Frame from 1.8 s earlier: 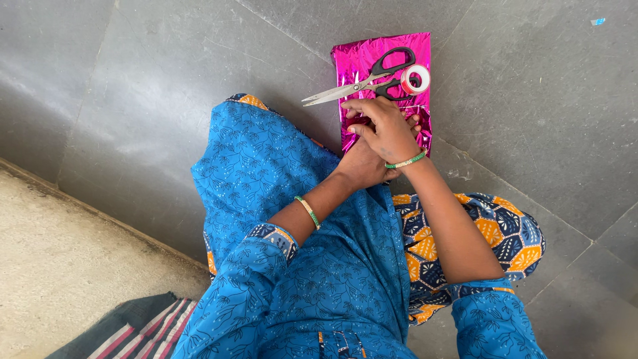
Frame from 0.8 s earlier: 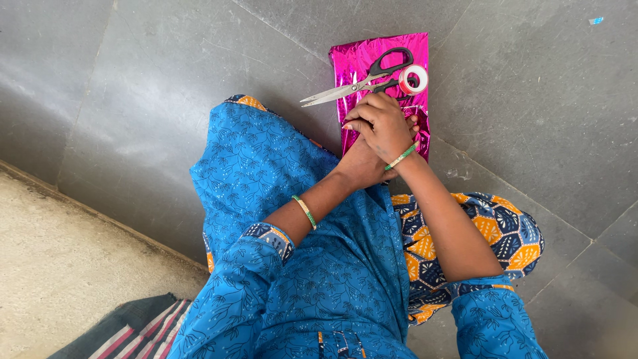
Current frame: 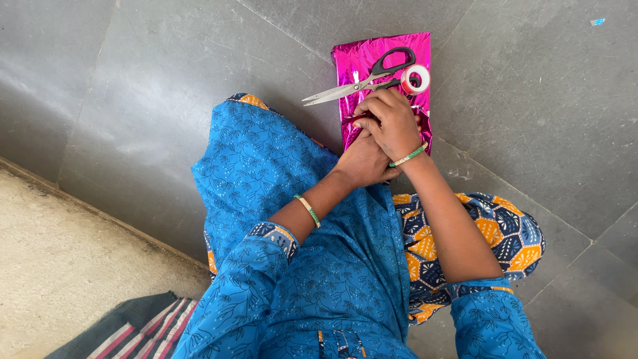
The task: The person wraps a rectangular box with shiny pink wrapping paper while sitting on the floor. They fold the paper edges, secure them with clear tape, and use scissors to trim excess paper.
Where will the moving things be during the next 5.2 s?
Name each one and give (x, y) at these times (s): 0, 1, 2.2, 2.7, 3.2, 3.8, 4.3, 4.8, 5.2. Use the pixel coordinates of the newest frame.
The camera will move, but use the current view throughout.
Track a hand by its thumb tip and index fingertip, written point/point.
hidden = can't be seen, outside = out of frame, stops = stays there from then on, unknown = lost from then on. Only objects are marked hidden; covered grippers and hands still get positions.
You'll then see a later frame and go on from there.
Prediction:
black-handled scissors: (365, 84) (365, 84) (391, 108) (389, 103) (380, 102) (384, 98) (382, 94) stops
small red and white tape roll: (416, 80) (414, 79) (431, 125) (435, 122) (415, 139) (417, 140) (416, 134) (412, 136) (424, 123)
left hand: (401, 169)/(402, 138) (402, 164)/(410, 128) (403, 162)/(405, 130) (395, 159)/(406, 129) (377, 137)/(382, 136) (364, 111)/(371, 105) (376, 120)/(384, 115) (374, 150)/(381, 140) (360, 127)/(365, 119)
right hand: (355, 123)/(362, 113) (407, 89)/(407, 82) (405, 138)/(419, 102) (417, 129)/(418, 100) (405, 130)/(408, 108) (409, 133)/(413, 108) (406, 150)/(414, 103) (408, 150)/(416, 127) (425, 119)/(425, 113)

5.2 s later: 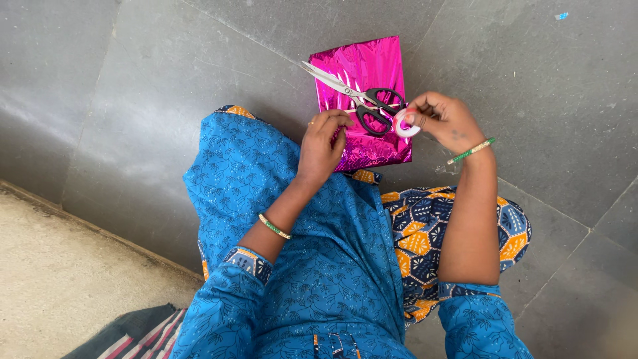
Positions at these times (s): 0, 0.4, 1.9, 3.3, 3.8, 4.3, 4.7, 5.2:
small red and white tape roll: (407, 123) (378, 136) (367, 127) (358, 102) (359, 104) (358, 106) (360, 100) (356, 104)
left hand: (345, 131)/(348, 123) (344, 123)/(341, 111) (355, 124)/(361, 110) (352, 115)/(352, 99) (357, 123)/(355, 111) (356, 124)/(357, 112) (354, 120)/(354, 101) (350, 115)/(358, 104)
right hand: (407, 119)/(407, 113) (380, 133)/(378, 122) (373, 119)/(371, 107) (361, 119)/(356, 110) (368, 113)/(358, 107) (362, 116)/(359, 112) (355, 119)/(356, 107) (354, 123)/(361, 115)

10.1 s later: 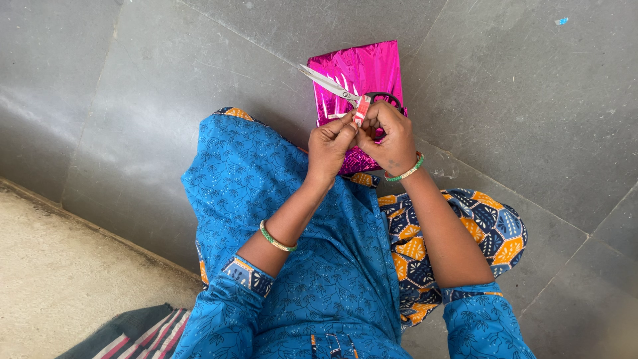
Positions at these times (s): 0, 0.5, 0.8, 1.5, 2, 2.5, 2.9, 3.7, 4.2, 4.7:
left hand: (353, 125)/(359, 111) (352, 123)/(359, 112) (351, 125)/(358, 112) (355, 128)/(359, 113) (365, 131)/(365, 114) (368, 132)/(358, 116) (363, 130)/(355, 116) stops
right hand: (353, 128)/(362, 123) (355, 128)/(365, 123) (357, 128)/(364, 123) (356, 130)/(364, 124) (372, 131)/(372, 122) (373, 117)/(377, 112) (369, 118)/(373, 113) (365, 117)/(370, 115) (371, 119)/(376, 115) (368, 121)/(370, 109)

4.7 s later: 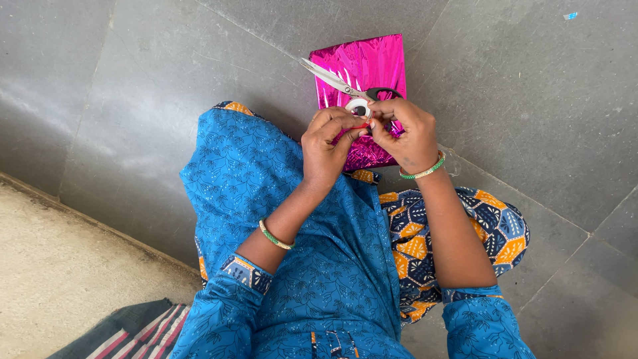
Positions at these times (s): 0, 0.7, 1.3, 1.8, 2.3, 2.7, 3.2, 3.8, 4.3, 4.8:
left hand: (363, 131)/(362, 118) (362, 131)/(359, 121) (361, 131)/(359, 119) (360, 131)/(358, 119) (362, 127)/(353, 118) (359, 126)/(355, 119) (358, 127)/(350, 120) (359, 129)/(356, 121) (355, 129)/(347, 122) (357, 130)/(348, 124)

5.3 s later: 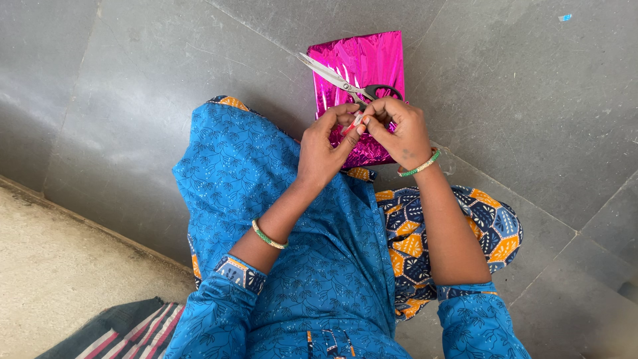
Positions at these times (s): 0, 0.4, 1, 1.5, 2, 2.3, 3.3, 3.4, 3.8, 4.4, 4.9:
black-handled scissors: (355, 91) (355, 91) (355, 91) (355, 91) (355, 91) (355, 91) (356, 90) (356, 89) (364, 82) (414, 137) (415, 141)
small red and white tape roll: (354, 123) (357, 124) (356, 132) (350, 135) (355, 143) (352, 146) (346, 142) (346, 141) (347, 136) (342, 133) (340, 136)
left hand: (362, 129)/(354, 108) (361, 135)/(358, 110) (366, 142)/(360, 113) (366, 151)/(358, 125) (357, 161)/(366, 128) (360, 164)/(366, 129) (356, 158)/(357, 119) (355, 156)/(356, 119) (356, 154)/(357, 116) (351, 149)/(351, 106) (344, 157)/(354, 108)
right hand: (366, 118)/(367, 118) (378, 114)/(379, 115) (368, 121)/(370, 116) (375, 112)/(378, 110) (376, 119)/(378, 116) (369, 122)/(370, 117) (376, 118)/(377, 91) (377, 117)/(377, 91) (389, 110)/(391, 84) (424, 172)/(418, 124) (440, 162)/(431, 134)

